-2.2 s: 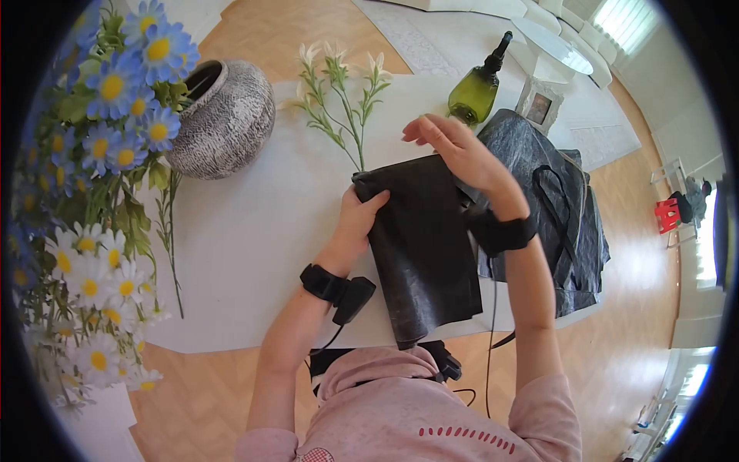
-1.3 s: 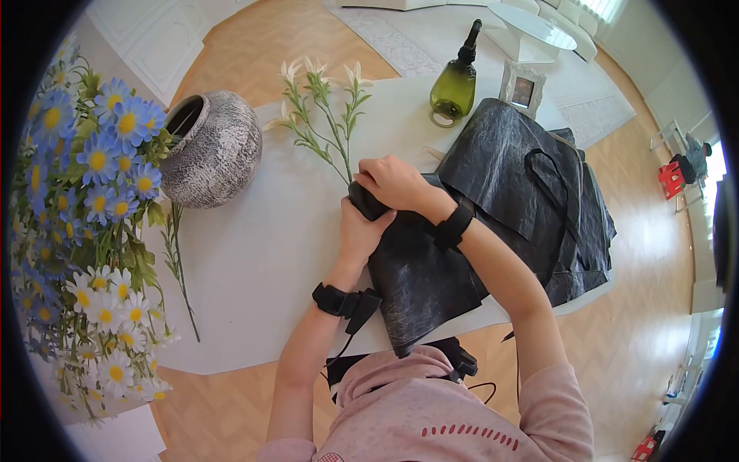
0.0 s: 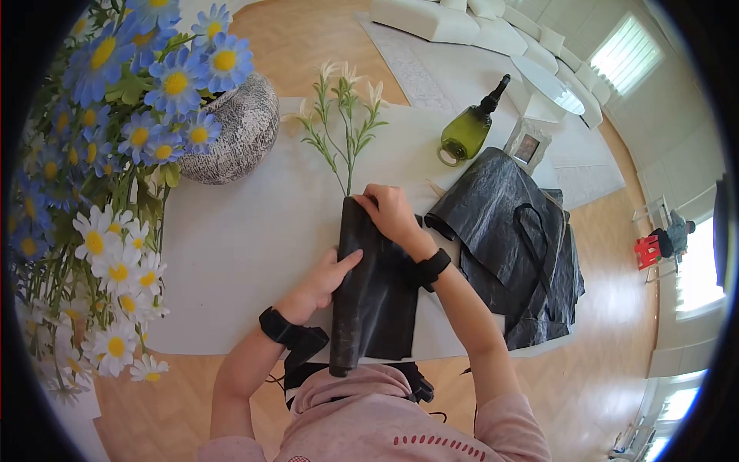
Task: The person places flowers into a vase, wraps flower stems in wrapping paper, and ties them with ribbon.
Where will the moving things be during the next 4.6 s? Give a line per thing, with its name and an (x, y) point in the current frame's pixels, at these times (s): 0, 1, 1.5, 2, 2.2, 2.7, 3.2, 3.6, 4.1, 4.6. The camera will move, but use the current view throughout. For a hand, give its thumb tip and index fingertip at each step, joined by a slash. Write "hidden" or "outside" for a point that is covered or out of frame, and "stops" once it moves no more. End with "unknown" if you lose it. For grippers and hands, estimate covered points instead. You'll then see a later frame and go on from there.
black wrapping paper sheet: (375, 289) (373, 246) (373, 248) (376, 241) (373, 241) (369, 253) (363, 277) (353, 282) (357, 286) (382, 268)
left hand: (359, 254)/(358, 251) (362, 212)/(368, 215) (362, 215)/(366, 215) (366, 235)/(364, 223) (365, 237)/(363, 225) (375, 252)/(362, 224) (366, 181)/(355, 169) (359, 180)/(350, 184) (356, 187)/(343, 182) (353, 176)/(341, 178)
right hand: (358, 196)/(367, 199) (367, 355)/(378, 342) (369, 330)/(376, 322) (376, 324)/(379, 318) (382, 310)/(383, 298) (352, 214)/(359, 206) (347, 230)/(355, 214) (340, 225)/(350, 210) (366, 220)/(374, 205) (409, 188)/(416, 180)

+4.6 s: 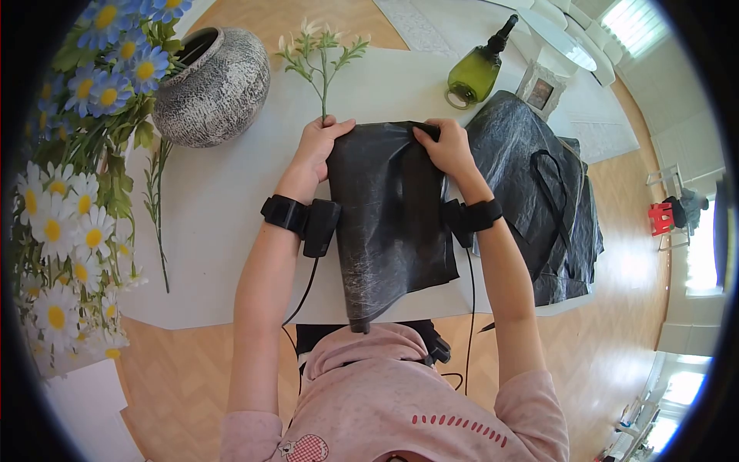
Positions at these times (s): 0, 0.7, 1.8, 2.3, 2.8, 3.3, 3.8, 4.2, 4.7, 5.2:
black wrapping paper sheet: (390, 217) (383, 182) (410, 207) (428, 214) (413, 197) (407, 201) (388, 196) (378, 211) (366, 219) (358, 221)
white lily flower stem: (323, 72) (309, 55) (342, 64) (341, 67) (335, 59) (327, 58) (318, 52) (317, 57) (313, 56) (308, 57)
left hand: (352, 119)/(339, 123) (358, 113)/(333, 109) (299, 131)/(320, 90) (365, 116)/(389, 120) (352, 102)/(368, 105) (354, 115)/(369, 119) (354, 126)/(369, 130) (348, 134)/(364, 139) (347, 151)/(356, 150) (344, 155)/(352, 149)
right hand: (416, 130)/(422, 122) (350, 219)/(377, 194) (421, 199)/(403, 201) (418, 217)/(386, 214) (429, 328)/(435, 286) (419, 292)/(434, 270) (414, 296)/(423, 252) (393, 145)/(408, 112) (324, 121)/(332, 119) (320, 112)/(330, 105)

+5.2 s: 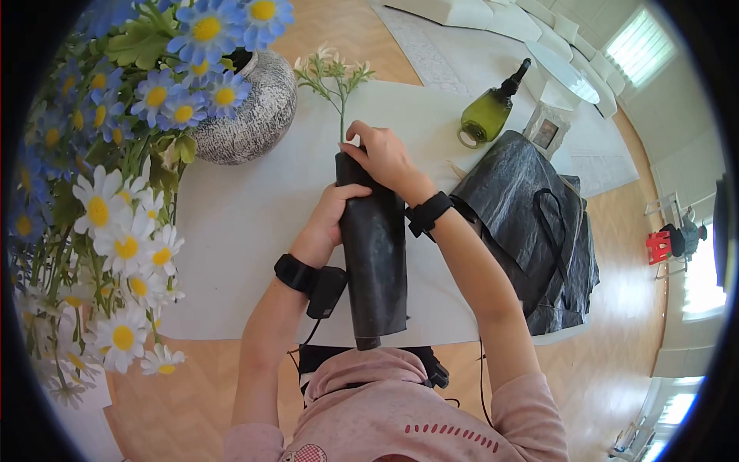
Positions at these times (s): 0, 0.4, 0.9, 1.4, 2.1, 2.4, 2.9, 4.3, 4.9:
black wrapping paper sheet: (374, 252) (376, 235) (371, 226) (366, 214) (367, 238) (376, 244) (371, 240) (351, 259) (349, 258)
left hand: (366, 189)/(372, 183) (355, 170)/(360, 168) (364, 158)/(370, 163) (359, 162)/(366, 166) (350, 176)/(359, 179) (353, 179)/(361, 180) (356, 173)/(361, 175) (350, 224)/(352, 211) (346, 241)/(344, 225)
right hand: (346, 145)/(355, 139) (394, 197)/(408, 179) (372, 329)/(351, 303) (378, 289)/(373, 256) (342, 154)/(344, 132) (337, 155)/(335, 147) (339, 126)/(350, 125) (324, 158)/(325, 157) (329, 158)/(327, 156)

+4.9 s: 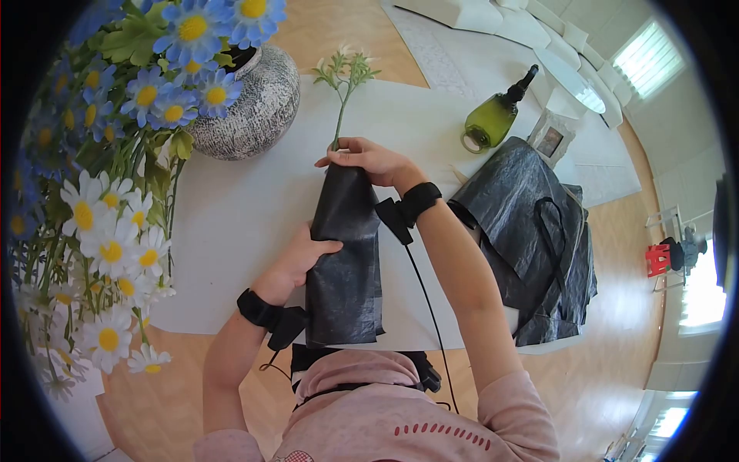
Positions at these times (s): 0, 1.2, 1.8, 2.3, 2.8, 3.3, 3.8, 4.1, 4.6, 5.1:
black wrapping paper sheet: (345, 260) (346, 266) (343, 272) (357, 271) (346, 270) (345, 266) (349, 263) (351, 258) (356, 258) (355, 252)
white lily flower stem: (344, 88) (357, 91) (356, 103) (358, 99) (356, 106) (355, 107) (360, 103) (361, 102) (363, 103) (367, 87)
left hand: (342, 243)/(341, 225) (341, 226)/(349, 230) (336, 227)/(341, 229) (344, 219)/(350, 222) (342, 216)/(346, 219) (330, 276)/(333, 248) (324, 350)/(335, 314) (320, 344)/(324, 304) (346, 262)/(352, 257) (344, 259)/(345, 246)
right hand: (329, 157)/(328, 156) (337, 141)/(331, 162) (324, 164)/(315, 167) (332, 160)/(319, 176) (336, 154)/(333, 161) (342, 166)/(341, 158) (349, 155)/(347, 153) (346, 155)/(343, 155) (349, 156)/(344, 154) (348, 134)/(341, 141)

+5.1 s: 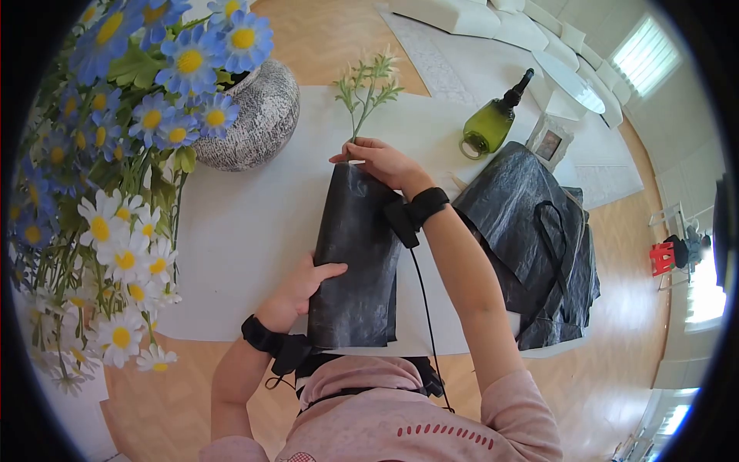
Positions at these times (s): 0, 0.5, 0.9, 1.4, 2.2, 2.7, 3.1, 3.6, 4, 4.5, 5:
black wrapping paper sheet: (356, 260) (359, 259) (356, 258) (367, 267) (377, 262) (372, 258) (369, 250) (370, 258) (403, 256) (390, 262) (393, 259)
white lily flower stem: (364, 98) (364, 99) (368, 102) (370, 104) (373, 106) (383, 102) (386, 101) (387, 104) (389, 104) (375, 108) (372, 104)
left hand: (345, 266)/(346, 254) (346, 257)/(345, 247) (346, 241)/(347, 237) (351, 239)/(350, 239) (364, 221)/(366, 215) (370, 225)/(367, 209) (346, 184)/(353, 184) (379, 189)/(380, 181) (387, 163)/(388, 181) (379, 167)/(380, 174) (384, 170)/(381, 159)
right hand: (347, 145)/(341, 151) (346, 173)/(339, 159) (351, 158)/(341, 149) (349, 181)/(351, 167) (370, 182)/(397, 195) (370, 201)/(373, 200) (380, 184)/(375, 184) (378, 190)/(370, 193) (387, 227)/(371, 216) (405, 208)/(411, 186) (423, 223)/(438, 203)

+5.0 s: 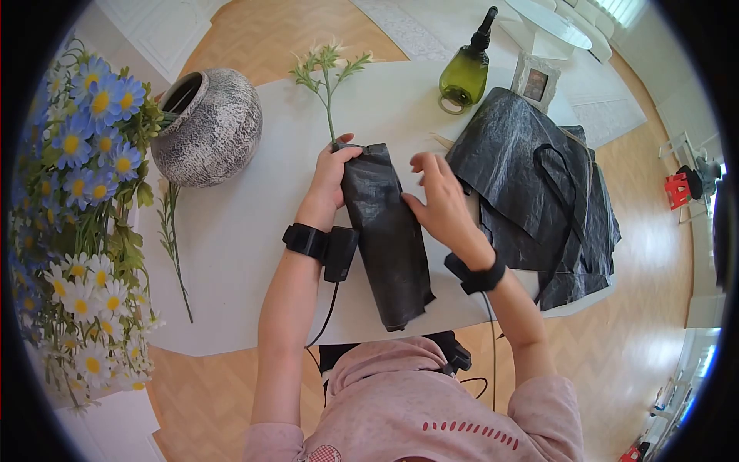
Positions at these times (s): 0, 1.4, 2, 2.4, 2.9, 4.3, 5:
black wrapping paper sheet: (387, 237) (392, 225) (383, 229) (384, 232) (372, 233) (353, 256) (350, 267)
white lily flower stem: (328, 83) (330, 82) (323, 80) (320, 80) (314, 84) (311, 83) (315, 102)
left hand: (357, 147)/(353, 136) (346, 160)/(386, 159) (303, 150)/(332, 125) (345, 139)/(344, 124) (354, 147)/(348, 147) (335, 155)/(331, 161) (343, 172)/(342, 172)
right hand: (406, 193)/(417, 169) (408, 247)/(376, 242) (404, 257)/(373, 255) (402, 245)/(371, 252) (383, 297)/(386, 258) (367, 184)/(368, 158) (314, 142)/(311, 152)

